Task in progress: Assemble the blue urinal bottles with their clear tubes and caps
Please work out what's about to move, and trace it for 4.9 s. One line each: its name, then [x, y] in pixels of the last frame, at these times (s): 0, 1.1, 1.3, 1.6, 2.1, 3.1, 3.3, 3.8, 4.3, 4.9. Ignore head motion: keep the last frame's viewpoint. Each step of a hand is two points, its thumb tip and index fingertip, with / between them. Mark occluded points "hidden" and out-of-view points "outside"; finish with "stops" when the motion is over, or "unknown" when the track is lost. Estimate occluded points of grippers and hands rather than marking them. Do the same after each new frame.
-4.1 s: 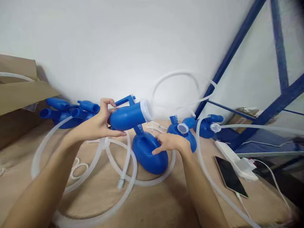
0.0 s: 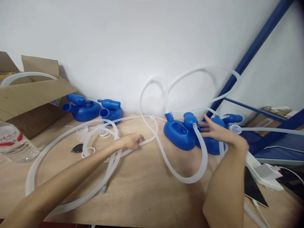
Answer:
blue urinal bottle: [113, 115] [111, 110] [120, 101] [142, 130] [146, 136] stops
blue funnel receiver: [110, 104] [111, 98] [118, 92] [135, 116] [141, 122] stops
clear tube with connector cap: [128, 151] [127, 169] [129, 169] stops
white sealing ring: hidden hidden hidden hidden hidden hidden [110, 134] [128, 121] stops
left hand: [138, 148]/[144, 143] [109, 109]/[106, 102] [113, 106]/[111, 98] [125, 123]/[127, 116] [124, 129]/[127, 121] unknown

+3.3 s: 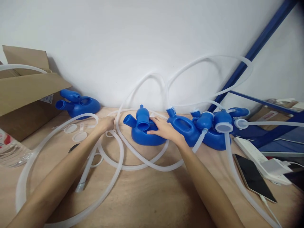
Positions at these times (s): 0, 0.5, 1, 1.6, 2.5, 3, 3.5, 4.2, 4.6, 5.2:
blue funnel receiver: [143, 118] [143, 118] [143, 118] [143, 118] [144, 118] [146, 120] [146, 121] [154, 122] [157, 121] [163, 130]
white sealing ring: [110, 132] [128, 118] [128, 118] [128, 118] stops
white sealing ring: [110, 134] [110, 134] [110, 134] [110, 134] [110, 129] [114, 115] [131, 117] [150, 122] [141, 115] [145, 125]
left hand: [113, 129]/[114, 125] [126, 122]/[127, 121] [129, 125]/[133, 113] [127, 126]/[130, 115] [113, 137]/[112, 132] [119, 120]/[118, 115] [136, 123]/[130, 120] [155, 134]/[157, 113] [148, 123]/[146, 106] [146, 135]/[155, 107]
right hand: [147, 132]/[147, 118] [147, 132]/[147, 118] [147, 134]/[147, 117] [149, 133]/[148, 117] [142, 129]/[142, 113] [143, 131]/[144, 115] [143, 131]/[145, 116] [143, 131]/[149, 114] [150, 136]/[149, 105] [163, 117]/[147, 118]

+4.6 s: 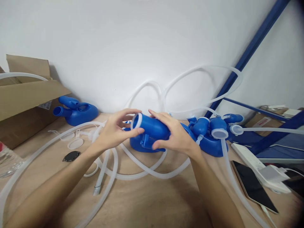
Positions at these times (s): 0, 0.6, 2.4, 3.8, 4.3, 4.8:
blue urinal bottle: [145, 145] [145, 145] [150, 141] stops
blue funnel receiver: [153, 128] [159, 137] [151, 124] stops
clear tube with connector cap: [5, 193] [5, 193] [5, 193] hidden [41, 161] [47, 171]
white sealing ring: [137, 123] [140, 133] [152, 132] stops
left hand: [145, 130]/[143, 113] [142, 143]/[151, 115] [104, 138]/[104, 134] unknown
right hand: [146, 143]/[146, 112] [158, 124]/[144, 125] [153, 135]/[151, 128] [154, 139]/[150, 125] [153, 136]/[152, 129] [152, 133]/[150, 128]

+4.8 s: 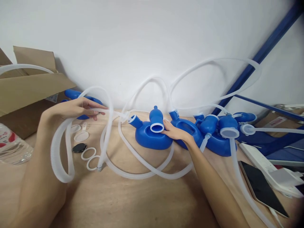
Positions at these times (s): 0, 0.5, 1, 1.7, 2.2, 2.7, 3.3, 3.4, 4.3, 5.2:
clear tube with connector cap: [56, 161] [81, 184] [80, 196] [85, 196] [66, 199] [92, 193] [95, 193] [95, 193] [95, 193] [83, 193]
left hand: [101, 114]/[105, 109] [131, 119]/[129, 116] [137, 125]/[136, 120] [138, 124]/[135, 121] [133, 114]/[129, 103] [145, 120]/[144, 124] [144, 122]/[140, 126] [142, 122]/[141, 126] [140, 123]/[140, 124] [122, 120]/[126, 119]
right hand: [157, 129]/[155, 124] [157, 129]/[154, 121] [156, 128]/[153, 123] [158, 130]/[155, 119] [157, 131]/[154, 118] [157, 129]/[153, 119] [157, 129]/[152, 121] [156, 129]/[152, 121] [157, 130]/[153, 124] [157, 131]/[155, 116]

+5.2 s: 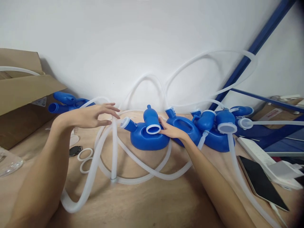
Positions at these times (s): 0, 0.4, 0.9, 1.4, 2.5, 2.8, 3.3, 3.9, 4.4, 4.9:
blue funnel receiver: [152, 120] [152, 120] [150, 120] [164, 124] [193, 126] [193, 127] [194, 126] [167, 121] [177, 128] [177, 133]
clear tube with connector cap: [71, 206] [67, 207] [81, 210] [79, 202] [74, 202] [74, 202] [73, 204] [65, 210] [66, 210] [73, 208]
white sealing ring: [153, 129] [153, 129] [154, 129] [180, 128] [220, 130] [220, 131] [222, 129] [193, 127] [207, 130] [206, 132]
left hand: [113, 122]/[118, 120] [106, 95]/[109, 92] [132, 127]/[135, 120] [131, 119]/[133, 117] [106, 94]/[107, 94] [106, 95]/[108, 94] [112, 101]/[115, 96] [133, 118]/[130, 118] [135, 124]/[131, 126] [143, 129]/[134, 135]
right hand: [152, 131]/[150, 115] [155, 140]/[156, 104] [150, 133]/[144, 116] [170, 138]/[158, 118] [208, 145]/[195, 122] [208, 145]/[194, 123] [208, 145]/[195, 122] [174, 138]/[167, 120] [183, 142]/[173, 126] [181, 144]/[171, 131]

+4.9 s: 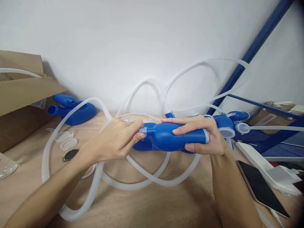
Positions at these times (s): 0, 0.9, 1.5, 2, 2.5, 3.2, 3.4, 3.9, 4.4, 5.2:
blue funnel receiver: [178, 137] [175, 140] [176, 125] [172, 126] [170, 125] [172, 121] [174, 117] [145, 107] [68, 59] [98, 92]
clear tube with connector cap: [72, 215] [82, 215] [64, 226] [66, 224] [65, 225] [65, 226] [63, 227] outside outside [27, 221]
white sealing ring: [206, 136] [205, 144] [207, 136] [200, 138] [193, 139] [198, 129] [200, 125] [171, 108] [100, 49] [120, 91]
translucent round cap: [69, 144] [69, 144] [69, 144] [69, 144] [69, 144] [69, 144] [69, 144] [69, 144] [69, 144] [64, 130]
left hand: [145, 133]/[135, 139] [151, 133]/[141, 143] [142, 115]/[147, 124] [148, 119]/[137, 137] [148, 121]/[136, 137] [147, 117]/[144, 130] [142, 114]/[139, 120] [122, 112]/[119, 107] [38, 76]/[37, 55] [75, 95]/[80, 83]
right hand: [182, 148]/[172, 135] [179, 150]/[167, 141] [178, 141]/[176, 124] [172, 141]/[165, 127] [173, 134]/[159, 124] [174, 133]/[171, 112] [175, 128]/[174, 107] [160, 121]/[171, 93] [80, 151]/[76, 146] [101, 123]/[94, 125]

